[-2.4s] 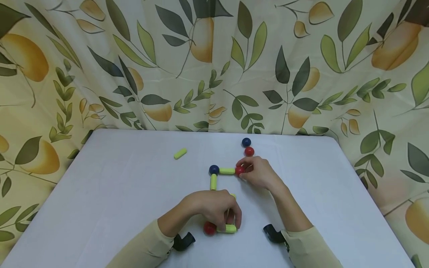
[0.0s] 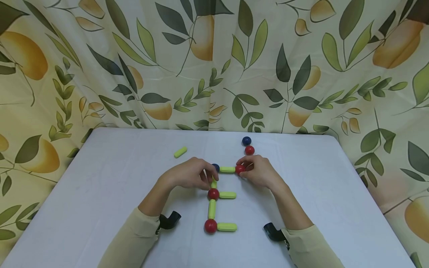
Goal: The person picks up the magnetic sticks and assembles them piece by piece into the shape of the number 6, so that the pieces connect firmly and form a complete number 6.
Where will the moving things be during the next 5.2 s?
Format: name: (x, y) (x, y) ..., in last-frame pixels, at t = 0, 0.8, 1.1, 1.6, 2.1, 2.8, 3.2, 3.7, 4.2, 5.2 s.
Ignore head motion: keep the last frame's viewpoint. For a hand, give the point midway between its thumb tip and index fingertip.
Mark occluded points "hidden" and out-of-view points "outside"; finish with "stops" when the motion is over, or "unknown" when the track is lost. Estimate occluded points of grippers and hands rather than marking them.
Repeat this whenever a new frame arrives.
red magnetic ball: (249, 150) (249, 150) (249, 150) (249, 150) (249, 150) (249, 150) (249, 150) (250, 151) (250, 153) (253, 167)
left hand: (220, 185) (223, 191) (223, 192) stops
right hand: (246, 169) (247, 170) (246, 170) (246, 170) (248, 169) (254, 160) (259, 153) (258, 150) (258, 152) (260, 166)

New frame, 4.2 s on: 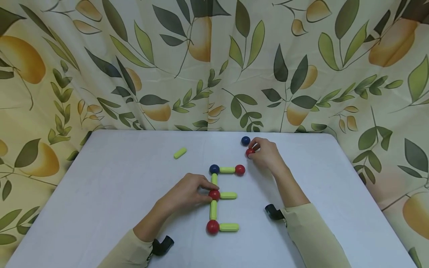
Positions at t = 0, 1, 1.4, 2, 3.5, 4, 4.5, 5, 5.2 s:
red magnetic ball: (249, 153) (252, 166) (250, 180) (245, 190) (242, 194) stops
left hand: (223, 195) (223, 195) (223, 195) (222, 194) (222, 194) (222, 194) (215, 186) (194, 159) (191, 154)
right hand: (257, 152) (259, 166) (256, 180) (250, 190) (248, 194) stops

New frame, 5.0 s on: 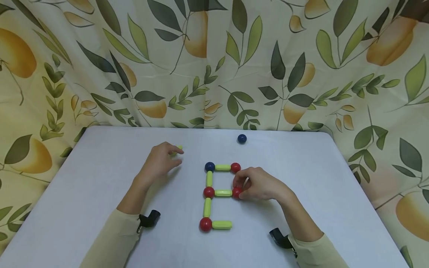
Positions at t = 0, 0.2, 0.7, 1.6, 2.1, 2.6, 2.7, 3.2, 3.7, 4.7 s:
yellow-green magnetic stick: (176, 150) (175, 150) (177, 150) (181, 154) (190, 163) (204, 177) (208, 181) (223, 196) (233, 208) (238, 207)
left hand: (190, 157) (186, 151) (188, 150) (189, 153) (200, 163) (214, 176) (217, 179) (232, 194) (242, 205) (246, 205)

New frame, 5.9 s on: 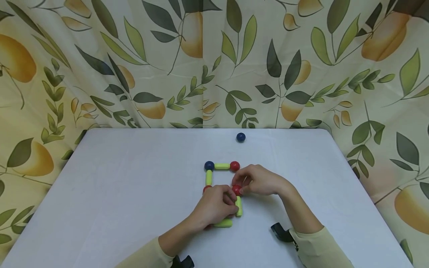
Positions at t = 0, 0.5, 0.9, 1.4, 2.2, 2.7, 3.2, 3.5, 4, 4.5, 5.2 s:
left hand: (245, 206) (241, 206) (236, 207) (223, 223) stops
right hand: (245, 189) (245, 189) (245, 189) (244, 189) (244, 189) (244, 189) (244, 189) (243, 189) (244, 189) (244, 189) (251, 157)

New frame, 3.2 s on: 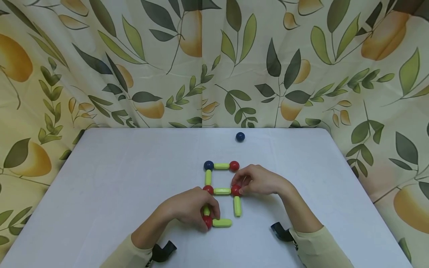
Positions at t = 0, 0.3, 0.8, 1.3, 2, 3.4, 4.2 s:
blue magnetic ball: (240, 137) (240, 137) (240, 137) (240, 137) (240, 137) (246, 150) (251, 165)
right hand: (243, 189) (243, 189) (243, 189) (243, 189) (250, 156) (252, 149) (258, 164)

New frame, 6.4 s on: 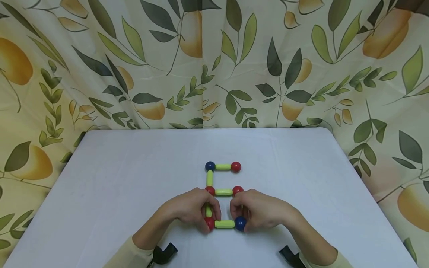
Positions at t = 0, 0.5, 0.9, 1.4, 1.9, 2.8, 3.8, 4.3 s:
red magnetic ball: (237, 191) (237, 191) (237, 191) (237, 191) (237, 191) (238, 191) (238, 186) (236, 179)
yellow-green magnetic stick: (239, 208) (239, 208) (239, 208) (239, 208) (239, 208) (239, 207) (239, 201) (238, 193)
blue magnetic ball: (240, 223) (241, 224) (240, 224) (240, 224) (240, 224) (240, 224) (240, 217) (239, 208)
yellow-green magnetic stick: (225, 224) (225, 224) (225, 224) (225, 224) (225, 224) (225, 224) (224, 218) (224, 209)
magnetic stick-and-ball assembly: (224, 192) (224, 192) (224, 192) (224, 192) (224, 192) (224, 192) (223, 187) (223, 180)
left hand: (222, 225) (223, 225) (223, 225) (222, 224) (222, 225) (223, 225) (223, 219) (223, 211)
right hand: (247, 224) (248, 216) (252, 204) (248, 197) (245, 196) (245, 196) (245, 190) (245, 183)

